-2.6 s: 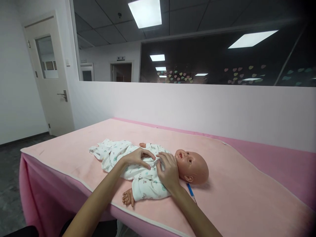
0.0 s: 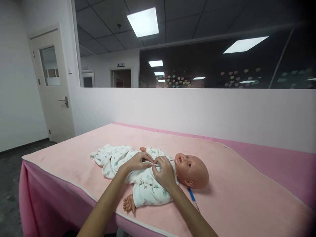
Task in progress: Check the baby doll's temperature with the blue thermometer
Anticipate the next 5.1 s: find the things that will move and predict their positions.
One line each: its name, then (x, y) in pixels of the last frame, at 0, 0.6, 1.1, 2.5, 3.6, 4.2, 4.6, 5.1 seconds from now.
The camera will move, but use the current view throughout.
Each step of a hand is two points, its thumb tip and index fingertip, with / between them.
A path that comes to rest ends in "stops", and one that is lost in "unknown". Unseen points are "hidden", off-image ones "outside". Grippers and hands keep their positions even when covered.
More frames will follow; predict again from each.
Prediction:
left hand: (153, 165)/(155, 165) (150, 166)/(155, 164) (151, 162)/(152, 164) (150, 160)/(151, 162) (152, 165)/(152, 163) (140, 168)/(140, 163) (140, 165)/(141, 162) (139, 163)/(141, 163)
right hand: (156, 165)/(155, 166) (156, 163)/(156, 165) (156, 162)/(156, 165) (154, 161)/(154, 164) (157, 162)/(153, 162) (151, 163)/(150, 165) (153, 163)/(150, 162) (148, 163)/(147, 160)

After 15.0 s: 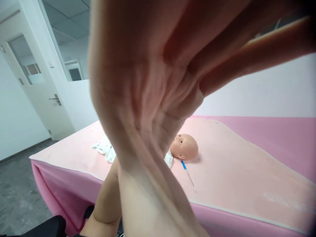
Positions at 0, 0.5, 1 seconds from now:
right hand: (152, 209)/(151, 221) (153, 210)/(151, 220) (157, 191)/(153, 193)

